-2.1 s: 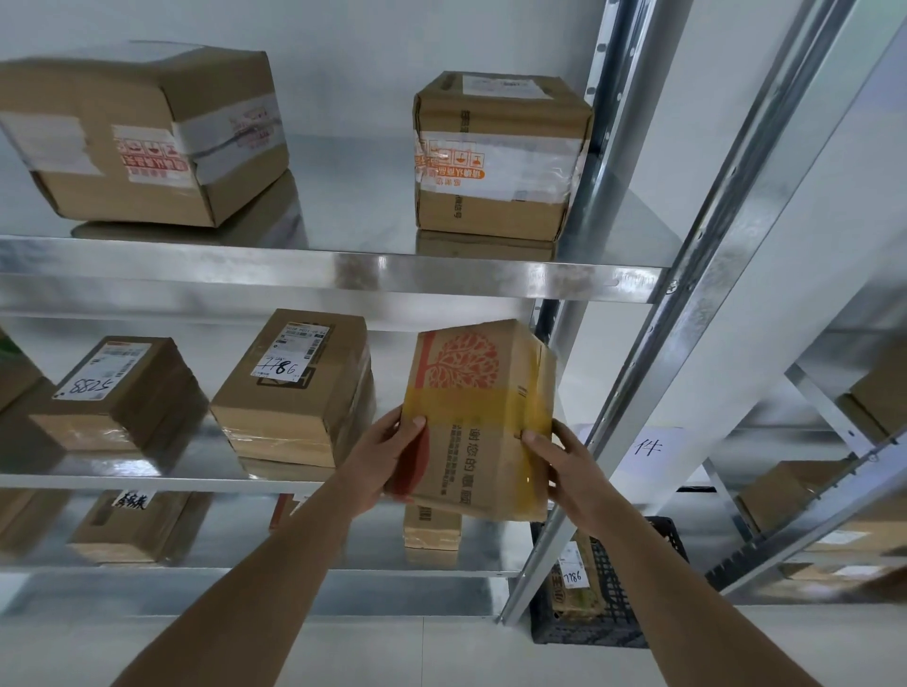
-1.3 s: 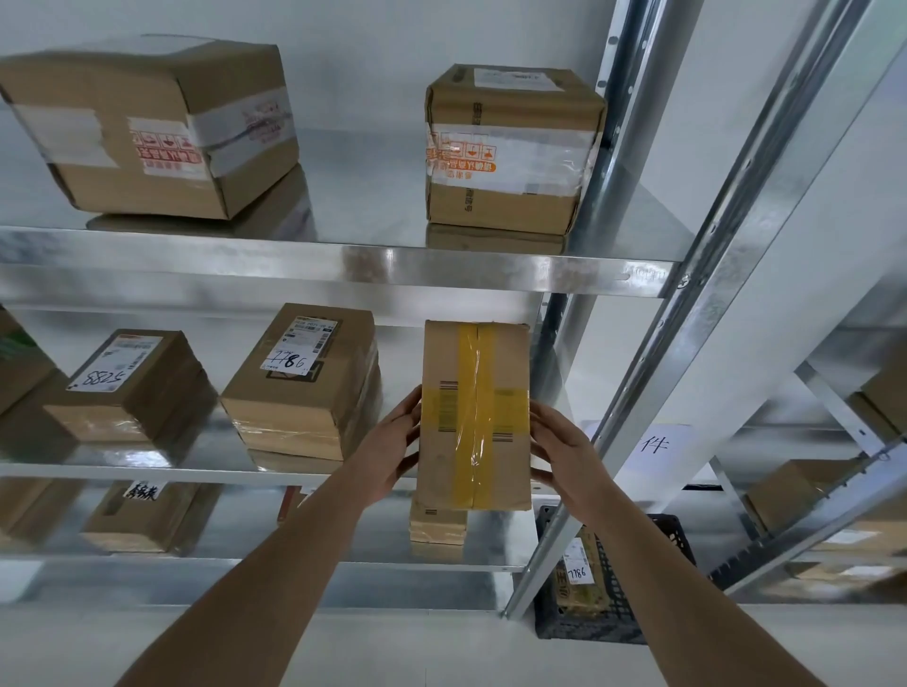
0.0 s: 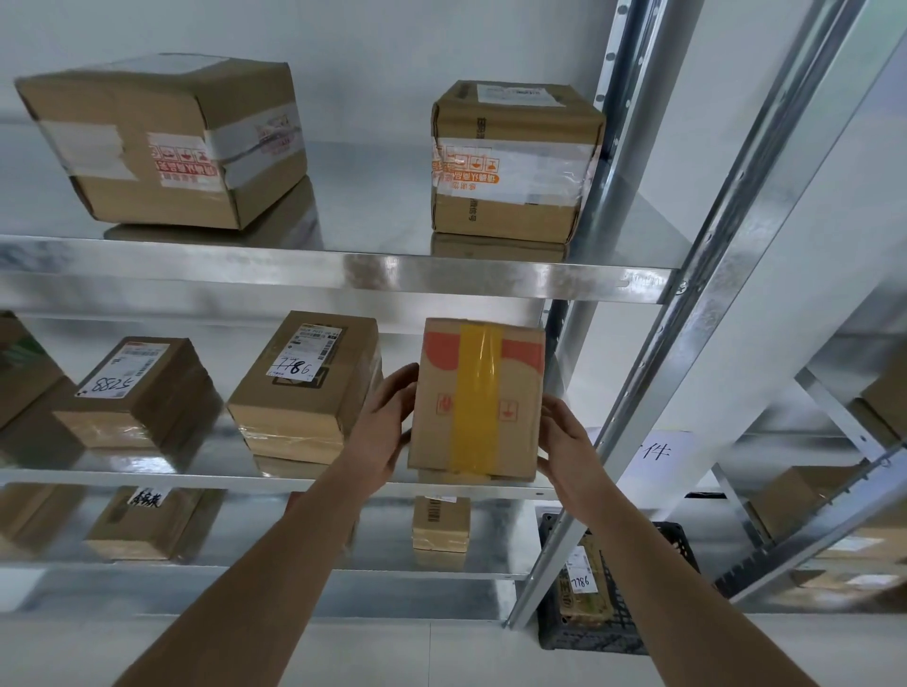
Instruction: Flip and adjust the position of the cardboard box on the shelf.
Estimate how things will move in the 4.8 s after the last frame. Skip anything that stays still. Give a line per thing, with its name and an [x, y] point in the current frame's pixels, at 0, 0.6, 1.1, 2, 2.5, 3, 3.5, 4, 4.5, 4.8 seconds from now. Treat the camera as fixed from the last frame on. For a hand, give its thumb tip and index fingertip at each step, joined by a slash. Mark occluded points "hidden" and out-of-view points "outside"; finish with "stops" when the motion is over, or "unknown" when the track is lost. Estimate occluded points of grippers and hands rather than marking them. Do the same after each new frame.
cardboard box with yellow tape and red print: [478, 399] [476, 410] [477, 410] [475, 411] [483, 438] [486, 431] [488, 428] [484, 429] [464, 396] [469, 405]
left hand: [410, 395]/[427, 378] [409, 404]/[427, 379] [412, 399]/[427, 376] [417, 382]/[441, 398] [436, 375]/[455, 388] [427, 380]/[452, 380] [423, 382]/[444, 373] [431, 353]/[441, 380] [467, 374]/[432, 369] [469, 396]/[430, 372]
right hand: [540, 422]/[519, 402] [542, 431]/[517, 401] [539, 432]/[515, 400] [539, 392]/[514, 393] [539, 393]/[512, 415] [540, 391]/[515, 408] [544, 389]/[519, 405] [543, 382]/[516, 402] [532, 422]/[514, 415] [522, 397]/[496, 423]

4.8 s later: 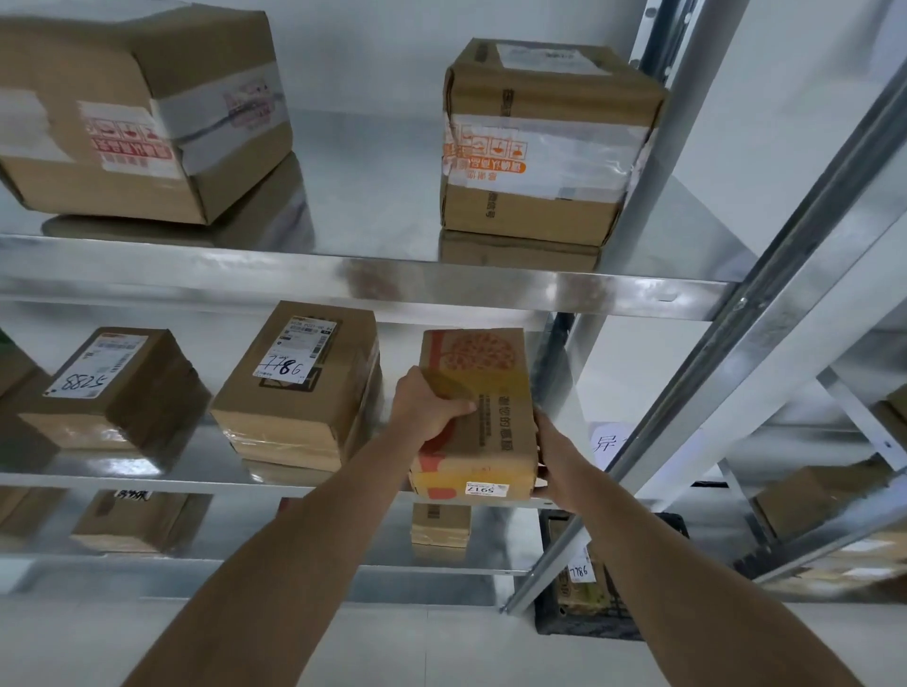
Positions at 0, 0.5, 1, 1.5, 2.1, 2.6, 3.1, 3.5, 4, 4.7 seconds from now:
left hand: [476, 405]/[432, 376] [469, 396]/[437, 416] [471, 398]/[437, 423] [471, 397]/[441, 419] [462, 394]/[434, 420] [440, 405]/[443, 402] [480, 395]/[451, 406] [473, 399]/[441, 409] [472, 402]/[442, 409] [417, 403]/[413, 400]
right hand: [533, 406]/[504, 435] [476, 399]/[496, 409] [477, 401]/[489, 409] [479, 407]/[490, 407] [499, 384]/[493, 411] [508, 383]/[538, 380] [487, 391]/[498, 409] [484, 392]/[497, 408] [486, 392]/[500, 404] [511, 399]/[516, 422]

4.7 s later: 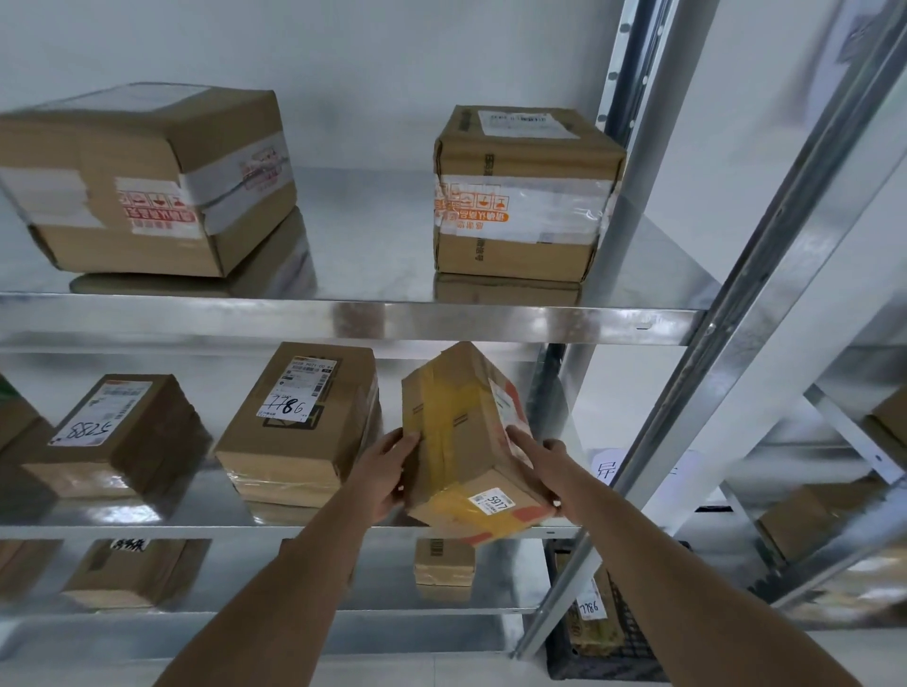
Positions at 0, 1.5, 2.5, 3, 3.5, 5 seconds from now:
cardboard box with yellow tape and red print: [472, 443] [479, 458] [484, 449] [487, 461] [487, 460] [483, 444]
left hand: [417, 434]/[414, 432] [474, 452]/[453, 455] [449, 430]/[438, 460] [486, 423]/[463, 446] [476, 428]/[450, 446] [472, 399]/[451, 415]
right hand: [508, 426]/[515, 449] [490, 446]/[496, 454] [539, 420]/[538, 443] [486, 424]/[503, 436] [487, 428]/[504, 441] [499, 389]/[509, 408]

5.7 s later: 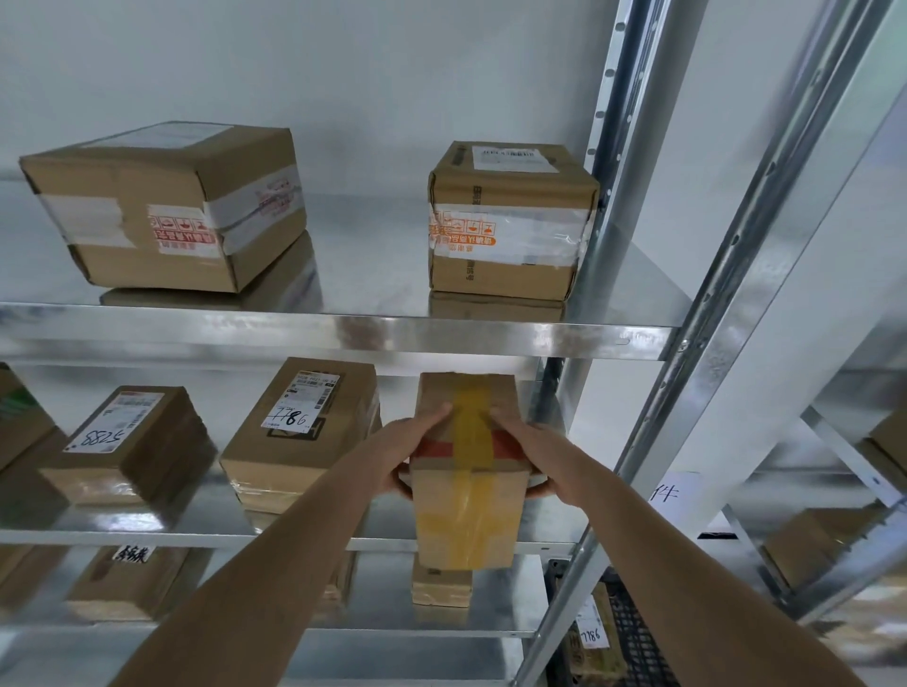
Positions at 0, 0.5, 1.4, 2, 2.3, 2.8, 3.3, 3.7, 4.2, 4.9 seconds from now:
cardboard box with yellow tape and red print: [469, 469] [472, 470] [473, 470] [473, 472] [472, 472] [471, 461] [464, 441] [467, 453] [470, 462] [470, 462]
left hand: [454, 406]/[448, 439] [469, 418]/[451, 441] [467, 430]/[453, 446] [469, 426]/[453, 444] [410, 404]/[434, 474] [411, 449]/[434, 470] [398, 390]/[430, 421] [444, 394]/[442, 433] [470, 420]/[443, 440] [468, 428]/[448, 445]
right hand: [491, 407]/[498, 434] [476, 419]/[487, 441] [481, 431]/[488, 442] [483, 427]/[492, 442] [549, 429]/[508, 457] [521, 455]/[499, 486] [517, 378]/[492, 407] [490, 399]/[500, 409] [471, 417]/[492, 435] [475, 424]/[491, 433]

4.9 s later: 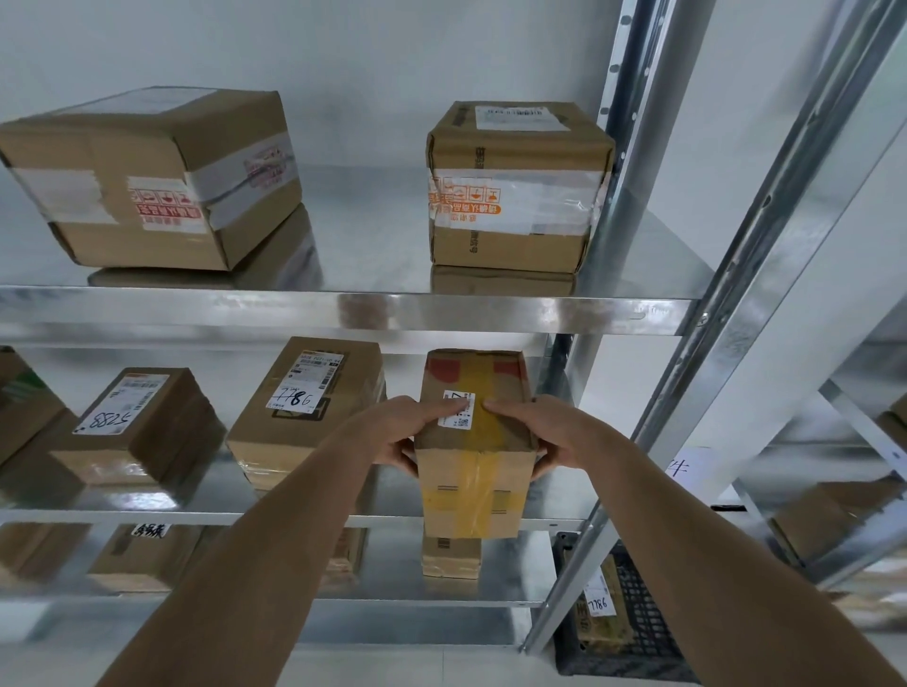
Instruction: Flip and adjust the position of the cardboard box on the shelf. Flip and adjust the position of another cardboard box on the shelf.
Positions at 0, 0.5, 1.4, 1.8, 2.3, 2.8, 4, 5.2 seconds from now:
cardboard box with yellow tape and red print: [476, 442] [475, 444] [482, 420] [487, 416] [475, 434] [476, 436] [493, 410] [450, 410]
left hand: [474, 408]/[454, 425] [470, 410]/[450, 426] [438, 352]/[458, 399] [449, 363]/[459, 381] [468, 404]/[428, 397] [445, 430]/[438, 419] [448, 393]/[428, 385] [252, 419]/[263, 417]
right hand: [481, 403]/[498, 412] [482, 403]/[500, 413] [511, 357]/[505, 388] [568, 356]/[525, 395] [539, 452]/[523, 455] [512, 437]/[508, 427] [528, 403]/[536, 396] [321, 420]/[338, 431]

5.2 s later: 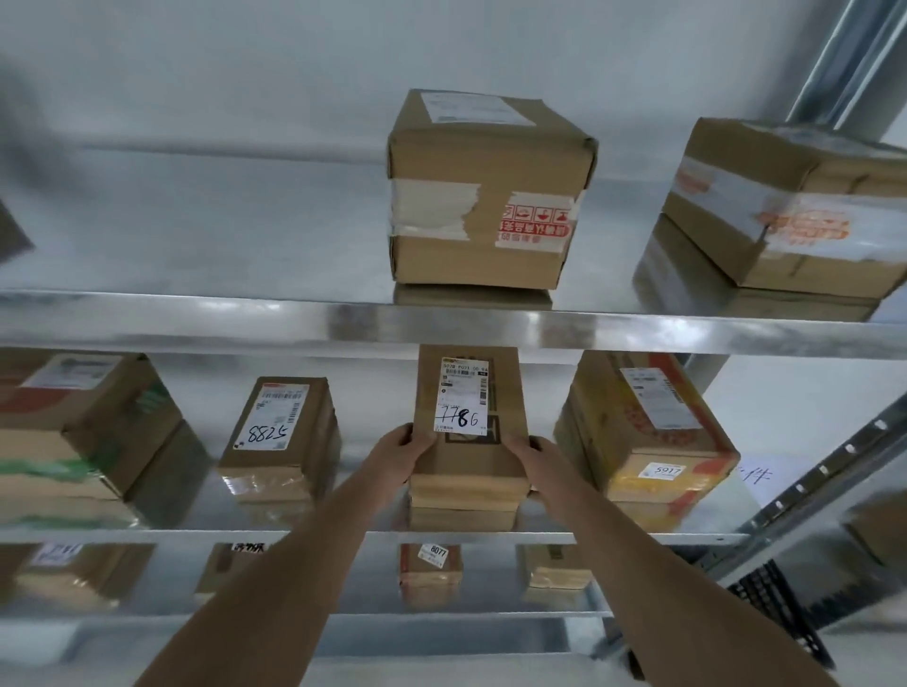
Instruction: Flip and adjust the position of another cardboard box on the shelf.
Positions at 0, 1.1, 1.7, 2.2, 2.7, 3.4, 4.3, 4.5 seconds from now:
brown cardboard box labeled 7786: [469, 426] [463, 445] [464, 445] [472, 441] [485, 444] [480, 458] [471, 462] [478, 451]
left hand: [434, 434]/[434, 431] [401, 444]/[409, 433] [424, 465]/[410, 431] [417, 449]/[420, 426] [419, 429]/[438, 432] [418, 439]/[428, 440] [451, 455]/[425, 433] [431, 445]/[410, 415]
right hand: [503, 435]/[507, 446] [496, 480]/[516, 449] [504, 460]/[515, 449] [528, 440]/[526, 444] [517, 453]/[517, 432] [524, 458]/[515, 444] [512, 444]/[539, 431] [510, 448]/[524, 436]

